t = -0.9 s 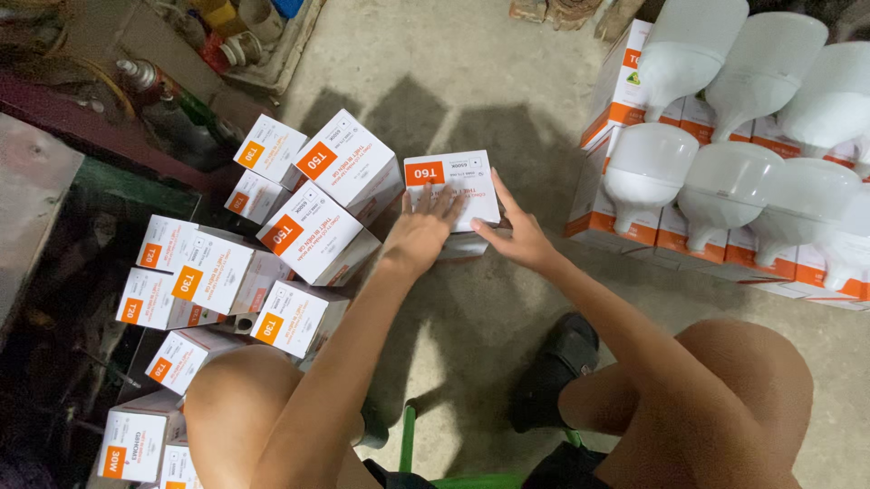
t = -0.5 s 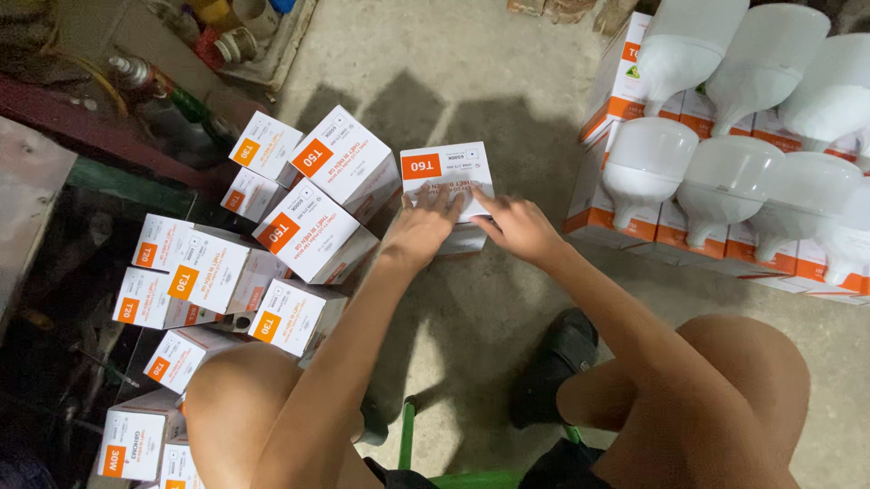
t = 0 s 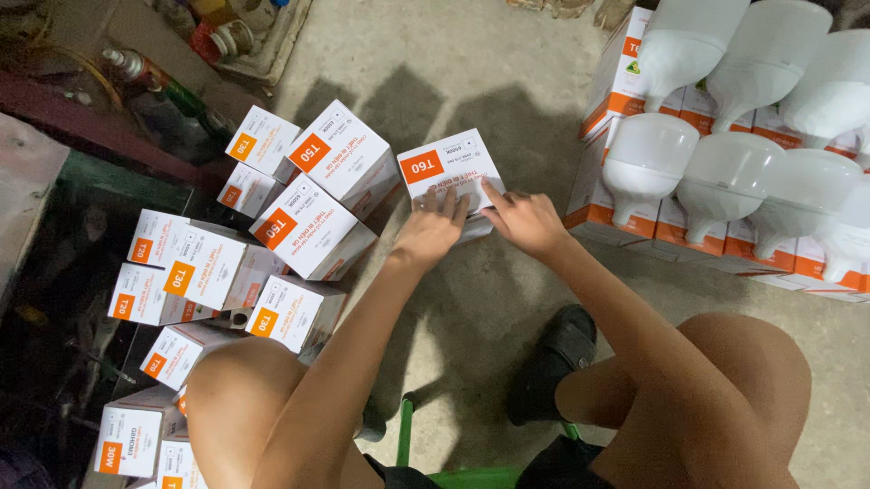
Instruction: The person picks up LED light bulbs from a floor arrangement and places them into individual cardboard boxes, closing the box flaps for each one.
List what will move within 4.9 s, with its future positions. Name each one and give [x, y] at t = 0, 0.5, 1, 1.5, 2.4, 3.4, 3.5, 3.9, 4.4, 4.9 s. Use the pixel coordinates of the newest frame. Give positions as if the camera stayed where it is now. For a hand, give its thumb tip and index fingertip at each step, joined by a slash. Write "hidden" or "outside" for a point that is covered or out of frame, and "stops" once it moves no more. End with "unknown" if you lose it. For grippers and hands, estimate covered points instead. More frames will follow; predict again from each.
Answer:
white and orange T60 bulb box: [451, 181] [450, 183] [446, 180] [448, 190] [453, 134] [395, 78] [398, 78] [406, 93] stops
left hand: [445, 227]/[461, 197] [424, 231]/[472, 184] [427, 231]/[469, 187] [453, 244]/[470, 201] [445, 187]/[427, 105] [428, 117]/[399, 72] [450, 126]/[428, 78] [596, 157]/[596, 127] [633, 141]/[637, 143] [639, 150]/[640, 153]
right hand: [483, 212]/[484, 180] [488, 212]/[491, 178] [509, 211]/[488, 176] [490, 240]/[486, 195] [490, 144]/[523, 108] [471, 128]/[487, 97] [485, 128]/[498, 92] [626, 144]/[621, 115] [645, 156]/[637, 145] [650, 162]/[646, 154]

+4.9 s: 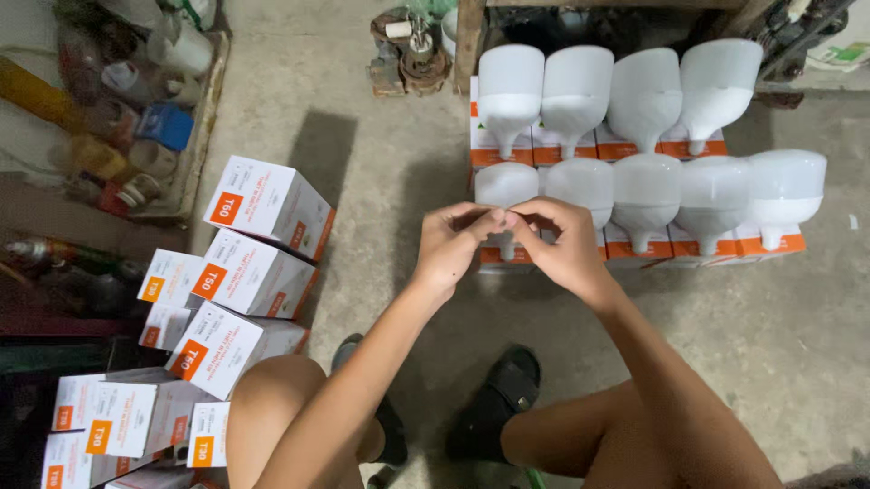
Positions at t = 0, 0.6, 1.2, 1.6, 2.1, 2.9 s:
left hand: [497, 213]/[501, 212] [473, 223]/[485, 222] [483, 240]/[490, 232] [483, 227]/[488, 225] [494, 246]/[505, 242] [487, 246]/[499, 231]
right hand: [511, 220]/[505, 213] [495, 228]/[485, 223] [497, 224]/[498, 219] [515, 236]/[503, 227] [516, 255]/[504, 242] [507, 235]/[501, 232]

